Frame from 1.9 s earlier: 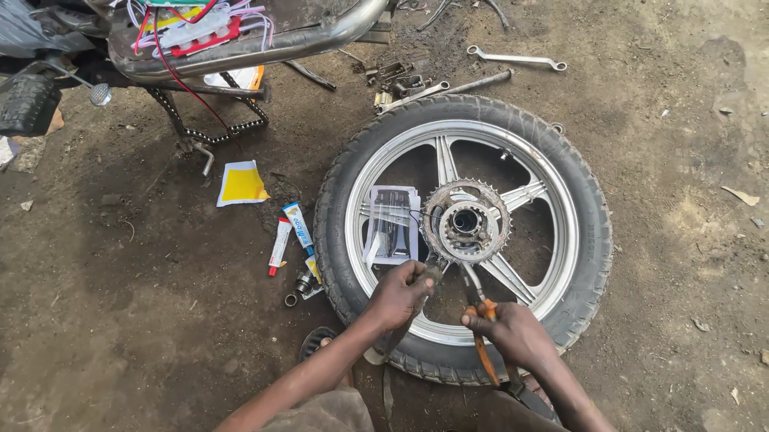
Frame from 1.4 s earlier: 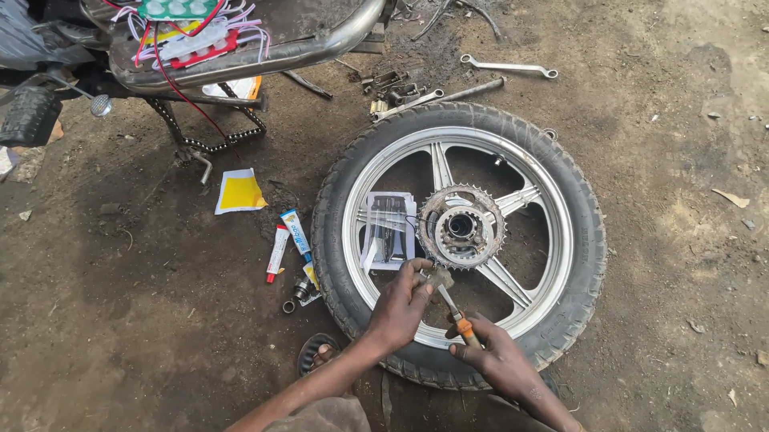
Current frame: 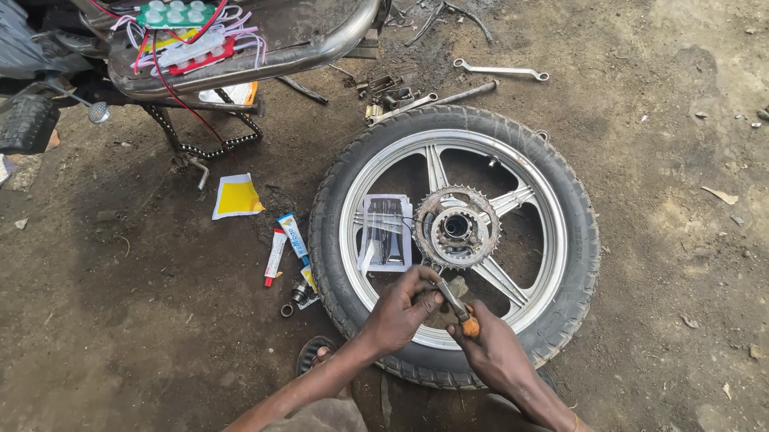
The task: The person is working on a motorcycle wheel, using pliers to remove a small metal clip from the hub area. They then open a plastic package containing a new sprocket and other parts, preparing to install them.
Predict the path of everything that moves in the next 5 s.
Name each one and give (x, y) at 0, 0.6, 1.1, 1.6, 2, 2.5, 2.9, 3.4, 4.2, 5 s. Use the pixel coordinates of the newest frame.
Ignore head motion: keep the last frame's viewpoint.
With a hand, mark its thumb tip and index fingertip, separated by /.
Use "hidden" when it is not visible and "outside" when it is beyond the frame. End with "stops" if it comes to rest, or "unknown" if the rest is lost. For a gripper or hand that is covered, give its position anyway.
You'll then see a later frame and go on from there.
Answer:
orange-handled pliers: (464, 319) (558, 329) (518, 308) (454, 312) (485, 297) stops
small gray rubber piece: (454, 289) (535, 326) (490, 291) (434, 292) (418, 289) (429, 298) (432, 312) (431, 308) (424, 290) (459, 282)
toothed metal ring plate: (458, 235) (458, 235) (458, 235) (458, 235) (458, 235) (458, 235) (458, 235) (458, 235) (457, 228) (478, 272)
left hand: (442, 298)/(440, 285) (452, 390)/(426, 398) (315, 345)/(310, 339) (434, 282)/(434, 293) (408, 277)/(409, 271) (425, 289)/(426, 290) (429, 302)/(425, 303) (425, 290)/(425, 300) (418, 292)/(419, 290) (451, 274)/(462, 280)
right hand: (450, 329)/(460, 329) (564, 337)/(553, 300) (524, 334)/(509, 302) (460, 320)/(463, 314) (483, 311)/(502, 296) (429, 293)/(436, 299) (434, 296)/(438, 310) (432, 289)/(435, 305) (452, 264)/(457, 254) (484, 324)/(479, 306)

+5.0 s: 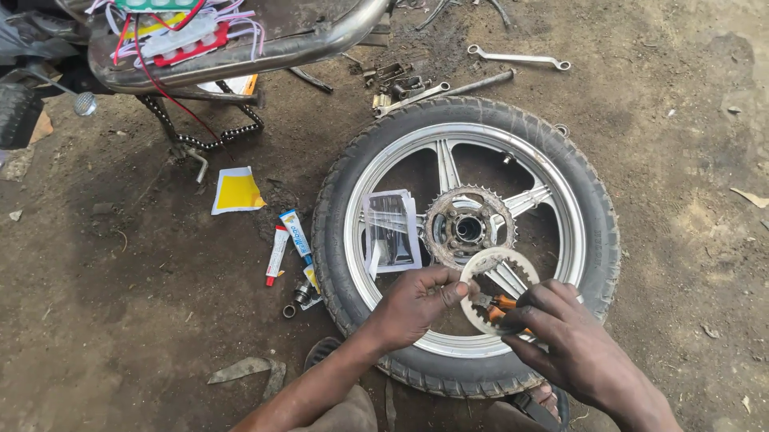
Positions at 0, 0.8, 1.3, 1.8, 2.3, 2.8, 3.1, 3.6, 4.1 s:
small gray rubber piece: (472, 289) (433, 292) stops
toothed metal ring plate: (500, 290) (478, 346) (395, 337) (399, 322) stops
clear plastic blister package with white border: (392, 232) (392, 232) (392, 232) (392, 232) (395, 234) (392, 244) (394, 250) (393, 257) (402, 260)
small white plastic spatula: (374, 259) (374, 259) (374, 259) (374, 259) (386, 259) (393, 271) (397, 279) (406, 294) (410, 298)
left hand: (468, 288)/(479, 293) (457, 364)/(449, 368) (373, 339)/(362, 337) (371, 251)/(364, 245) (372, 223)/(366, 220) (362, 234)/(360, 244) (366, 248)/(361, 252) (361, 257)/(359, 263) (370, 257)/(370, 257)
right hand: (503, 342)/(497, 321) (494, 395)/(494, 376) (411, 370)/(408, 360) (439, 317)/(437, 314) (388, 290)/(388, 276) (397, 299)/(398, 285) (425, 294)/(423, 292) (429, 302)/(435, 311) (434, 311)/(436, 317)

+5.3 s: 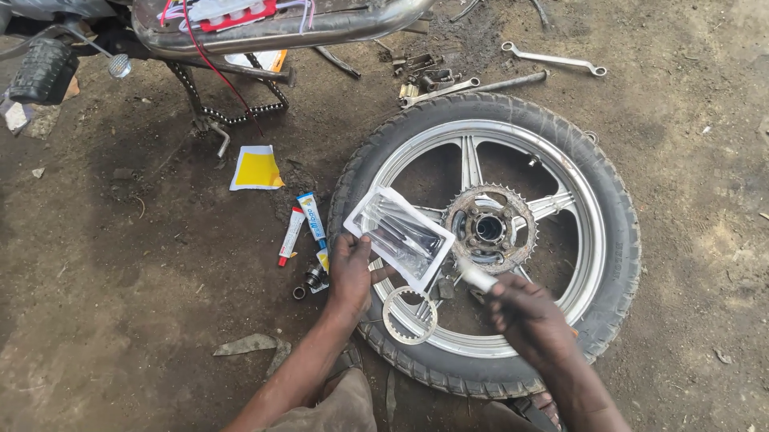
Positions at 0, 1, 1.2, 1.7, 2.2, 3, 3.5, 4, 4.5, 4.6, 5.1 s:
small white plastic spatula: (476, 276) (490, 213) (491, 211) (494, 214) (495, 221) (542, 216) (525, 217) (519, 225) (521, 231) (525, 232) (530, 238)
right hand: (492, 293)/(492, 293) (504, 222)/(504, 218) (508, 221)/(508, 216) (510, 220)/(513, 225) (509, 223)/(509, 231) (557, 218)/(555, 224) (542, 224)/(542, 225) (527, 238)/(524, 242) (525, 243)/(526, 248) (531, 242)/(530, 247) (543, 250)/(543, 253)

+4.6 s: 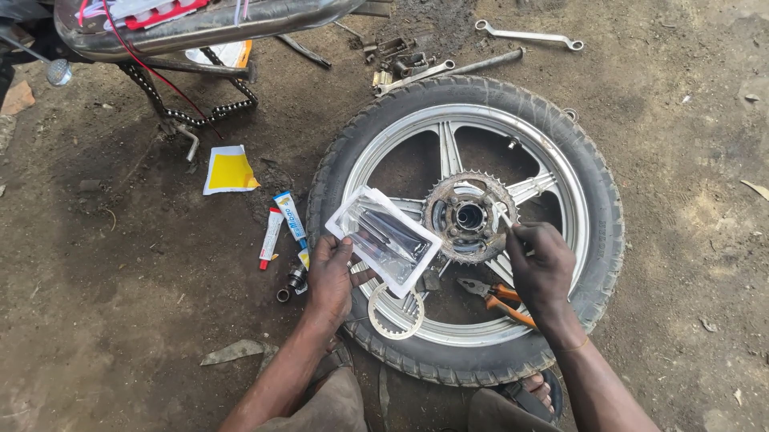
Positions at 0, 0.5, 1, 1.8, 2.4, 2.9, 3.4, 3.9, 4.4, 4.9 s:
clear plastic blister package with white border: (383, 240) (386, 242) (416, 254) (414, 253) (411, 251) (413, 198) (436, 240) (438, 240) (432, 237) (424, 234)
small white plastic spatula: (505, 220) (510, 226) (444, 279) (431, 291) (442, 296) (511, 257) (504, 244) (502, 249) stops
left hand: (348, 235)/(348, 242) (350, 236)/(352, 242) (385, 248)/(381, 252) (379, 249)/(376, 255) (373, 247)/(370, 255) (371, 196)/(367, 200) (400, 223)/(397, 232) (403, 222)/(400, 231) (398, 218)/(395, 227) (385, 219)/(385, 228)
right hand: (512, 229)/(511, 235) (524, 237)/(525, 240) (465, 288)/(464, 285) (449, 300)/(453, 306) (461, 302)/(469, 307) (528, 268)/(534, 272) (512, 261)/(515, 261) (508, 267)/(510, 269) (503, 274)/(505, 274) (505, 266)/(510, 265)

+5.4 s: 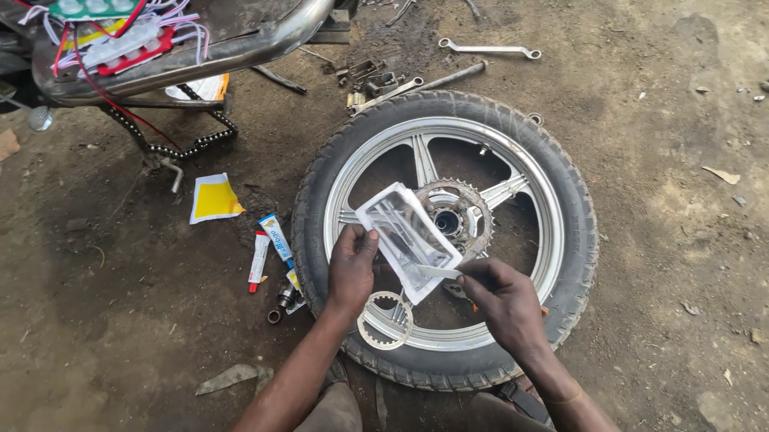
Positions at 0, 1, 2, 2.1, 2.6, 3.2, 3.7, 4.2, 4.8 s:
clear plastic blister package with white border: (408, 241) (420, 241) (388, 213) (388, 215) (393, 215) stops
small white plastic spatula: (441, 272) (433, 279) (463, 252) (455, 249) (442, 249) stops
left hand: (374, 231)/(374, 241) (385, 237)/(380, 247) (352, 215)/(350, 222) (349, 218)/(343, 224) (355, 216)/(352, 224) (355, 219)/(363, 220) (352, 218)/(358, 219) stops
right hand: (454, 281)/(457, 267) (449, 289)/(456, 287) (477, 267)/(483, 266) (469, 262)/(474, 262) (447, 265)/(450, 266) (450, 271)/(459, 280) stops

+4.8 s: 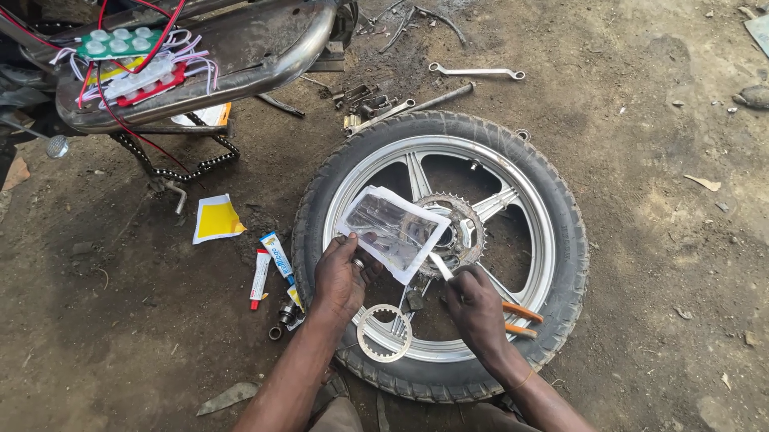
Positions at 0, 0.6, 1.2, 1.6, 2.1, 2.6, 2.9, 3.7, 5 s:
clear plastic blister package with white border: (393, 233) (392, 233) (369, 221) (374, 227) (379, 232) (385, 236) (386, 236) (391, 246) (381, 262)
small white plastic spatula: (442, 266) (442, 270) (464, 245) (474, 261) (470, 261) (464, 261) (472, 259) (477, 246) (395, 303)
left hand: (356, 235)/(355, 238) (354, 237)/(354, 240) (333, 226)/(336, 225) (338, 232)/(341, 224) (343, 236)/(342, 242) (349, 236)/(347, 244) (349, 238)/(346, 245) (352, 248)/(350, 255) (346, 264)/(344, 269)
right hand: (445, 286)/(454, 296) (448, 289)/(453, 296) (469, 275)/(474, 279) (482, 282)/(485, 288) (480, 280)/(480, 281) (476, 279)/(476, 280) (482, 280)/(484, 282) (491, 261)/(494, 261) (425, 323)/(426, 309)

